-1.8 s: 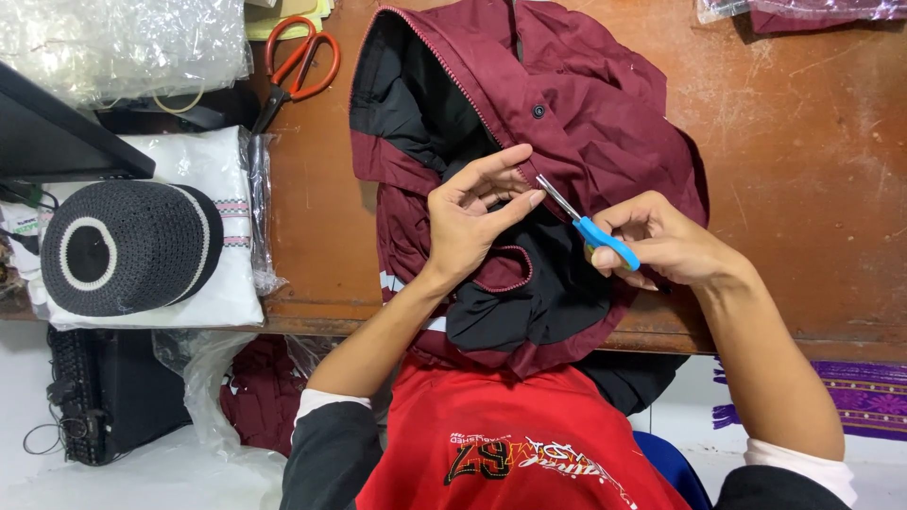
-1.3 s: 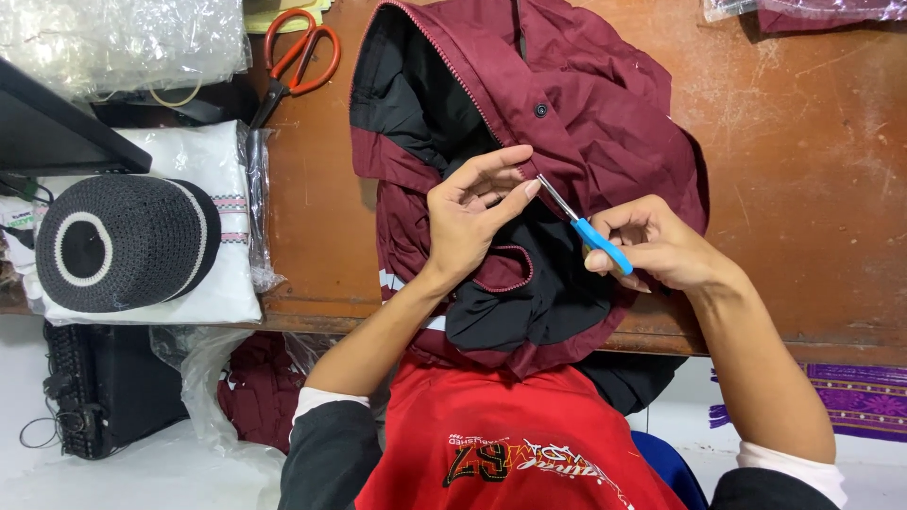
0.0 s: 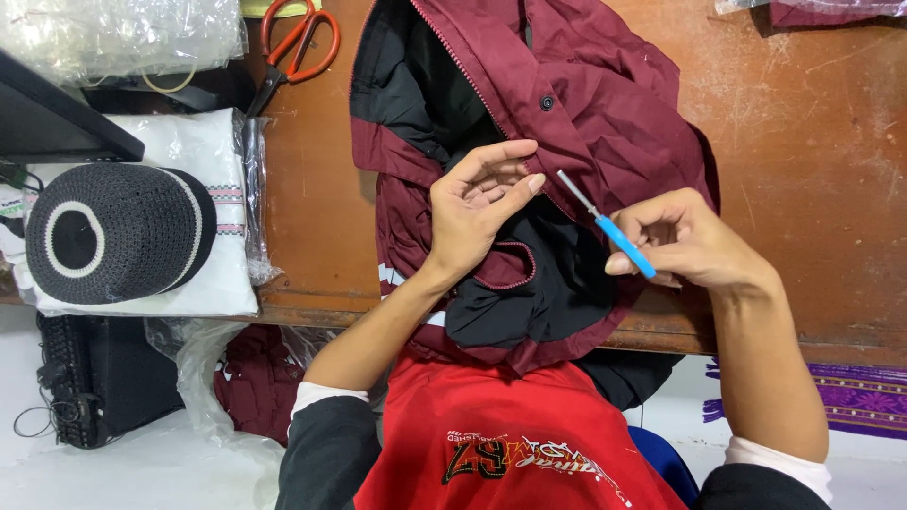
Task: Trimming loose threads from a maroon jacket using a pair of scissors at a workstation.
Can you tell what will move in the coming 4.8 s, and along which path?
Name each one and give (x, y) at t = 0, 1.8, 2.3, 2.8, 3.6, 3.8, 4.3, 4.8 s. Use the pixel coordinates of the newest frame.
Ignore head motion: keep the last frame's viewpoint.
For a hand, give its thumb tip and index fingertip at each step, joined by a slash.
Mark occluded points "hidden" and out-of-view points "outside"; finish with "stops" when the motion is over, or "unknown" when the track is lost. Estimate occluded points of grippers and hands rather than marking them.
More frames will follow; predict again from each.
blue-handled scissors: (607, 225) (593, 142) (591, 138) (609, 134) (654, 138) (643, 133) (618, 135) (620, 134)
maroon jacket with black lining: (530, 181) (546, 188) (536, 179) (555, 184) (570, 191) (562, 186) (548, 177) (553, 181)
left hand: (539, 186)/(528, 148) (416, 4)/(418, 18) unknown
right hand: (606, 273)/(642, 269) (580, 176)/(627, 183) (564, 178)/(610, 181) (581, 170)/(624, 177) (635, 180)/(673, 184) (619, 174)/(659, 180) (595, 173)/(631, 180) (590, 170)/(632, 180)

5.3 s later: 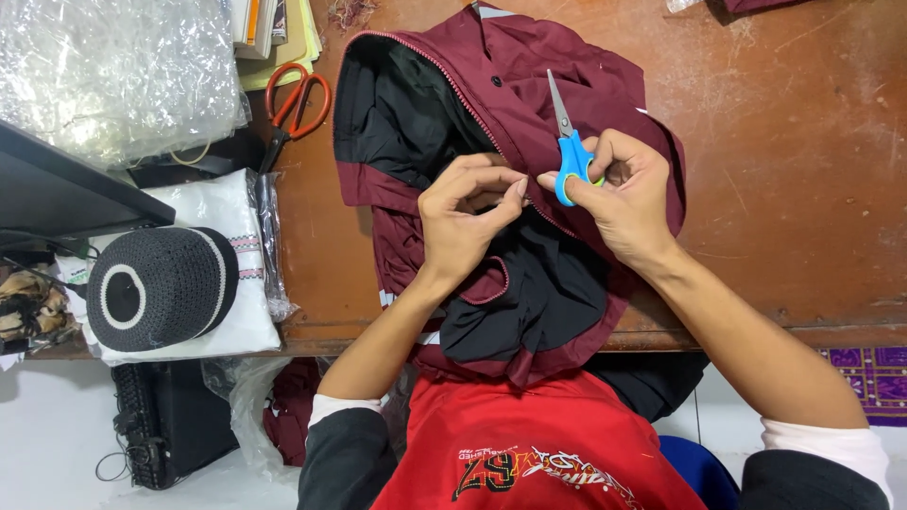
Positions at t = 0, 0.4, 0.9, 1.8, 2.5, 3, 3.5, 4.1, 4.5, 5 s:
blue-handled scissors: (570, 143) (602, 150) (586, 224) (571, 174) (570, 190) (598, 156) (594, 185) (624, 142) (629, 131) (620, 141)
left hand: (519, 184)/(518, 174) (522, 191)/(519, 181) (525, 191)/(523, 185) (489, 187)/(493, 179) unknown
right hand: (548, 181)/(587, 185) (582, 205)/(625, 205) (585, 265)/(637, 257) (566, 213)/(597, 208) (571, 220)/(612, 206) (586, 192)/(632, 194) (603, 210)/(646, 205) (612, 176)/(654, 185) (613, 167)/(655, 178) (586, 177)/(648, 189)

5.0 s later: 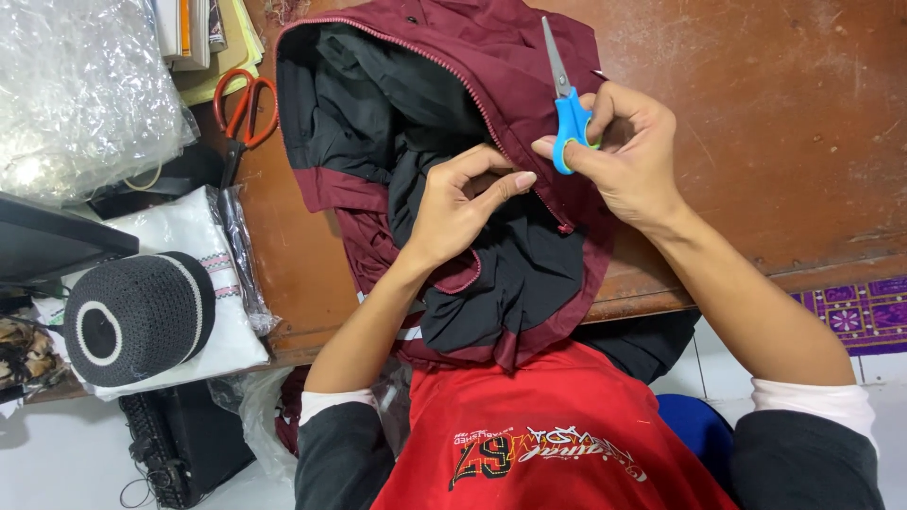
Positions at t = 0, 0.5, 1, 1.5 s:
left hand: (530, 181)/(526, 182) (518, 164)/(512, 153) (513, 166)/(509, 157) (516, 172)/(513, 166)

